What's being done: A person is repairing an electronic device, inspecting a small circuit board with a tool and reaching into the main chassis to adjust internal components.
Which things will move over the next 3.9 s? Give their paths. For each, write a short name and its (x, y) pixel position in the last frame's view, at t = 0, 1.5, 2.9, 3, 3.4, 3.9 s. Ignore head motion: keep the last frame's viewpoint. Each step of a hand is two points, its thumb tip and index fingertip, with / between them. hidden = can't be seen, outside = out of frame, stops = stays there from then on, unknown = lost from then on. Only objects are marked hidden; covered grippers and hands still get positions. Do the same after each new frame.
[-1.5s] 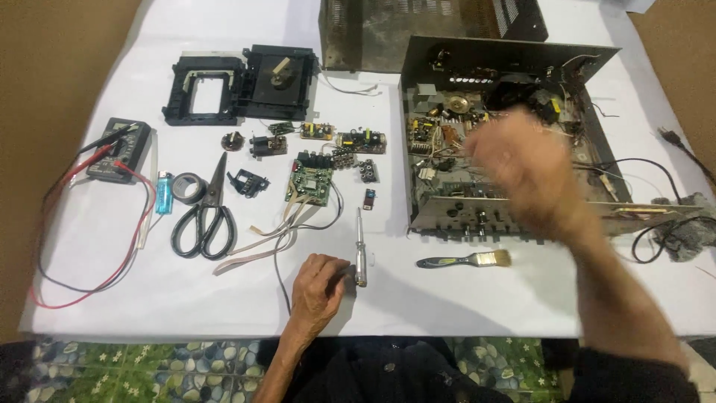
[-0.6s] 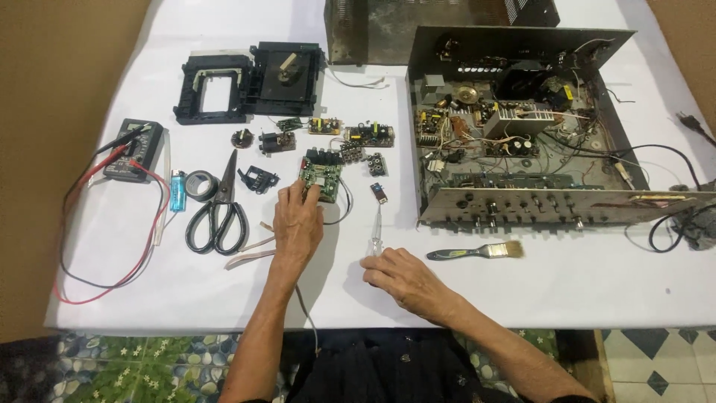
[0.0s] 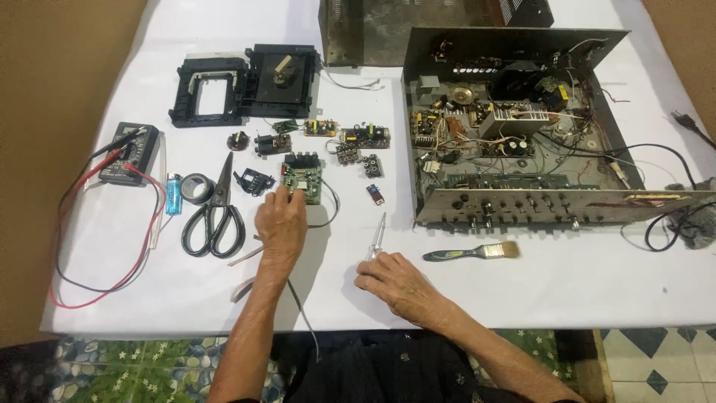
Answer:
clear-handled tester screwdriver: (378, 241) (390, 245) (390, 261) (393, 262) stops
RCA jack block: (370, 166) (370, 166) (349, 161) hidden hidden hidden
left hand: (294, 203)/(296, 204) (334, 173)/(341, 149) (349, 192)/(350, 173) (353, 177)/(355, 158) (360, 152)/(375, 134) (357, 136)/(368, 131)
right hand: (367, 284)/(361, 283) (386, 248)/(384, 237) (373, 265)/(379, 261) (368, 267)/(385, 268) (372, 256)/(386, 271) (380, 268)/(386, 268)

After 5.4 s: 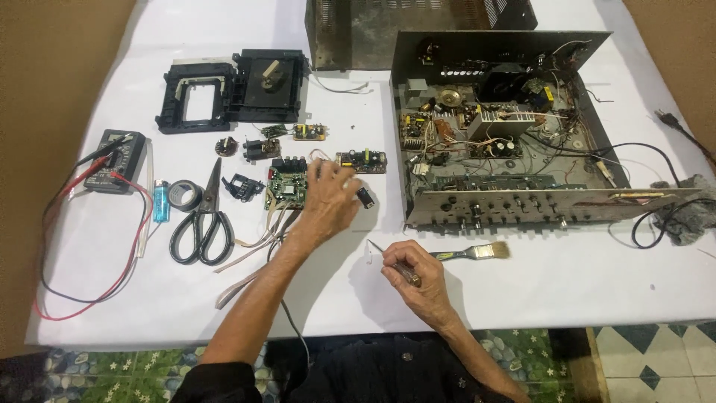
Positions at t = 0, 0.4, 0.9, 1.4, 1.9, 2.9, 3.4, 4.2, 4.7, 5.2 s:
clear-handled tester screwdriver: (398, 265) (399, 265) (400, 265) (401, 244) (366, 228) (393, 243) (348, 228) (375, 201) (365, 200) (366, 194)
green circuit board with ribbon cables: (288, 186) (288, 186) (288, 186) (288, 186) (288, 186) (288, 186) (288, 186) (288, 186) (297, 197) (301, 195)
small black and blue module: (365, 197) (369, 195) (359, 187) (357, 186) (357, 186) (338, 222) (325, 240) (344, 210) (337, 210) (336, 202)
left hand: (356, 200)/(357, 186) (357, 198)/(360, 193) (346, 189)/(348, 179) (329, 214)/(331, 210) (342, 218)/(344, 212) (332, 229)/(332, 221) (322, 243)/(319, 234) (287, 223)/(284, 210) (291, 237)/(291, 233) (288, 227)/(285, 224)
right hand: (383, 265)/(386, 264) (383, 266)/(387, 264) (385, 265)/(389, 262) (389, 242)/(389, 232) (356, 246)/(353, 233) (379, 239)/(379, 239) (335, 235)/(332, 229) (355, 211)/(357, 210) (348, 207)/(351, 208) (349, 200)/(352, 202)

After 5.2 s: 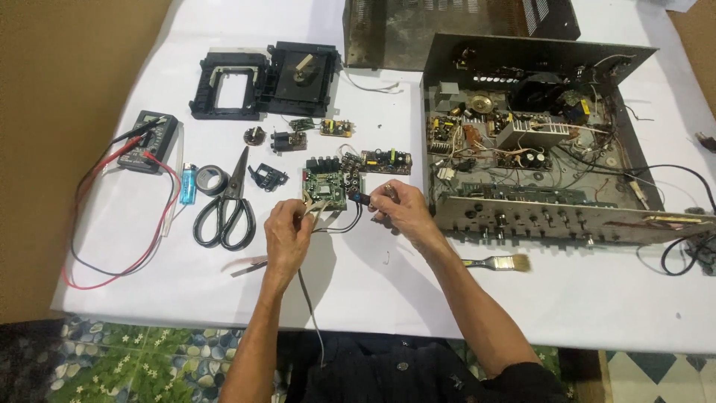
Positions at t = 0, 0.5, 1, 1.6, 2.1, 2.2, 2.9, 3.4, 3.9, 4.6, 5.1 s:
clear-handled tester screwdriver: (389, 191) (366, 180) (372, 177) (377, 178) (372, 179) (371, 179) (368, 183) (361, 195) (357, 213) (416, 220) (418, 218)
green circuit board with ribbon cables: (324, 187) (324, 187) (323, 186) (325, 185) (325, 183) (326, 184) (331, 192) (336, 199) stops
small black and blue module: (359, 197) (337, 187) (349, 185) (350, 183) (344, 184) (343, 184) (337, 195) (342, 206) (339, 210) stops
left hand: (307, 219)/(305, 215) (299, 197)/(298, 194) (299, 188)/(297, 191) (302, 187)/(300, 184) (306, 184)/(302, 171) (307, 184)/(306, 173) (311, 197)/(312, 185) (313, 204)/(319, 194) (315, 203)/(323, 191) (327, 210)/(326, 197) (336, 211)/(328, 195)
right hand: (371, 197)/(374, 198) (347, 187)/(351, 188) (353, 183)/(356, 184) (359, 181)/(361, 182) (355, 184)/(356, 185) (354, 185)/(355, 185) (348, 192)/(352, 189) (352, 205)/(354, 205) (351, 214)/(343, 200) (355, 225)/(349, 211) (355, 223)/(351, 212)

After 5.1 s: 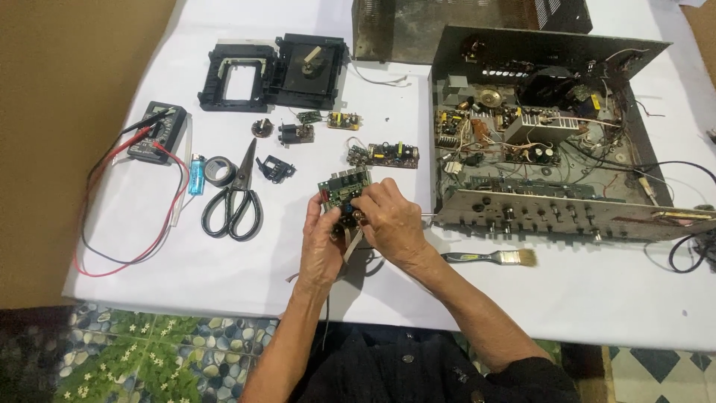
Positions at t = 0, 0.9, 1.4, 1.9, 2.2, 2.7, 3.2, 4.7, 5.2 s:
clear-handled tester screwdriver: (425, 214) (357, 221) (358, 224) (357, 223) (420, 218) (361, 220) (362, 223) (425, 233) (401, 254)
green circuit board with ribbon cables: (343, 196) (335, 201) (336, 203) (333, 203) (334, 204) (334, 205) (336, 205) (335, 214) (336, 214)
small black and blue module: (347, 208) (340, 212) (340, 215) (339, 215) (341, 216) (342, 216) (345, 216) (338, 222) (341, 223)
left hand: (343, 205)/(335, 189) (350, 215)/(330, 197) (357, 221)/(334, 200) (355, 220)/(331, 196) (341, 225)/(328, 206) (327, 219)/(315, 208) (336, 212)/(318, 202) (349, 227)/(326, 206) (354, 228)/(331, 208)
right hand: (362, 218)/(358, 206) (352, 222)/(351, 210) (350, 225)/(350, 212) (365, 227)/(347, 209) (365, 233)/(350, 210) (366, 225)/(353, 203) (353, 222)/(353, 212) (427, 244)/(408, 231) (378, 258)/(383, 250)

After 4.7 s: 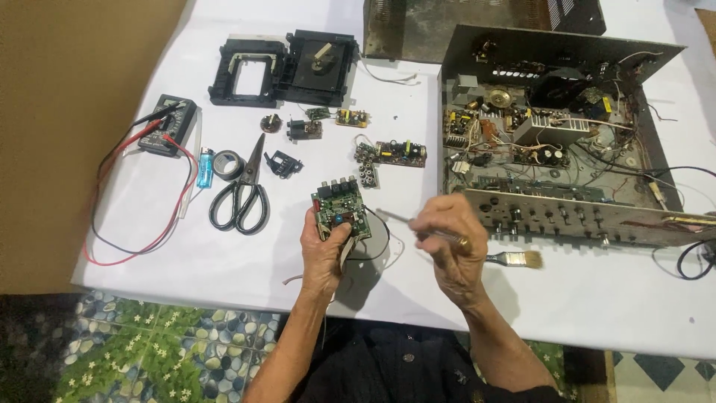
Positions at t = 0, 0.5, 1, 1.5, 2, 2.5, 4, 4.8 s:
clear-handled tester screwdriver: (431, 231) (405, 252) (405, 250) (396, 255) (409, 261) stops
green circuit board with ribbon cables: (340, 210) (341, 211) (345, 212) (350, 213) (356, 215) (356, 216) (360, 218) (366, 219)
small black and blue module: (343, 218) (346, 220) (350, 221) (354, 221) (360, 223) (359, 224) (363, 226) (371, 228)
left hand: (354, 223)/(332, 202) (359, 225)/(337, 204) (363, 226)/(338, 203) (369, 226)/(344, 202) (371, 227)/(343, 203) (374, 229)/(343, 203) (375, 234)/(350, 206) (380, 237)/(358, 207)
right hand: (432, 242)/(413, 228) (383, 254)/(388, 247) (381, 248)/(385, 240) (378, 254)/(381, 250) (387, 246)/(392, 255) (389, 246)/(395, 256) stops

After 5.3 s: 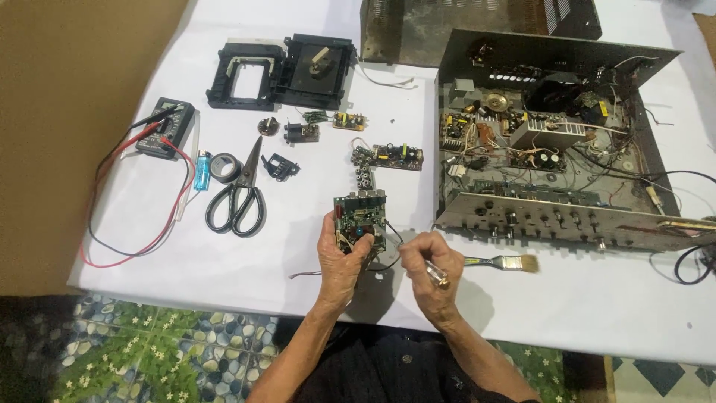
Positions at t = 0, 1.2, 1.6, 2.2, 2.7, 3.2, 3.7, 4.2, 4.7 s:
clear-handled tester screwdriver: (425, 265) (419, 263) (413, 271) (431, 273) (425, 260) (425, 259) (419, 258) (418, 259) (409, 259)
right hand: (402, 244)/(404, 253) (398, 246)/(403, 256) (390, 257)/(396, 267) (401, 252)/(406, 261) (403, 242)/(410, 255) (404, 242)/(409, 252) (399, 244)/(404, 255) (397, 246)/(404, 256) (392, 247)/(398, 256)

